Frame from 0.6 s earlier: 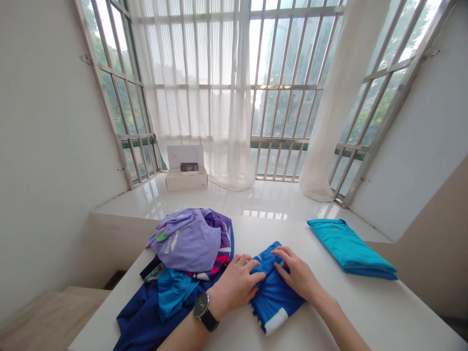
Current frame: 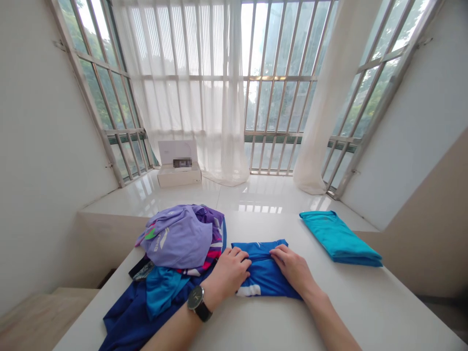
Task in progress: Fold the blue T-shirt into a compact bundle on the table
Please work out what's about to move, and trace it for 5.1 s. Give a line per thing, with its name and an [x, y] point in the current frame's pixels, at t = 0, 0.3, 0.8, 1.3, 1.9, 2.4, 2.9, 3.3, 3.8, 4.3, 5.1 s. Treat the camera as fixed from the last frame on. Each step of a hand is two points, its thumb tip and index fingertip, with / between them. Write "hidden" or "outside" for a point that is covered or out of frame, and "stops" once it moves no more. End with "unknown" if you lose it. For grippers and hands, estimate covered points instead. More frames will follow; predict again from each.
blue T-shirt with white trim: [263, 270] [268, 267] [269, 273] [269, 272] [272, 273] [272, 274] [271, 272] stops
left hand: [250, 272]/[251, 267] [254, 261]/[253, 259] [260, 270]/[257, 264] [261, 271]/[259, 265] [260, 271]/[256, 266] [260, 271]/[256, 266] [261, 272]/[254, 267] [261, 272]/[251, 264] [251, 266]/[240, 263] [246, 263]/[242, 265] [244, 260]/[245, 253]
right hand: [274, 252]/[269, 255] [278, 252]/[273, 252] [277, 251]/[272, 252] [274, 257]/[275, 261] [285, 250]/[290, 254] [290, 252]/[290, 254] [275, 250]/[275, 247] [265, 261]/[265, 246] [264, 261]/[265, 246] unknown

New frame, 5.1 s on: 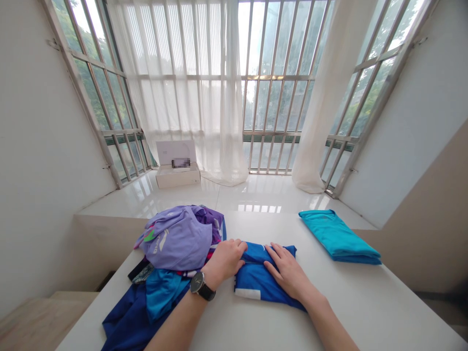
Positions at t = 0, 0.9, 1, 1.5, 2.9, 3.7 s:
left hand: [244, 261]/[245, 253] [241, 258]/[243, 260] [241, 259]/[243, 260] [242, 259]/[243, 260] [248, 272]/[244, 267] [256, 274]/[252, 262]
right hand: [264, 262]/[264, 247] [266, 262]/[262, 252] [267, 263]/[262, 256] [270, 262]/[269, 267] [281, 267]/[274, 267] [284, 271]/[278, 268]

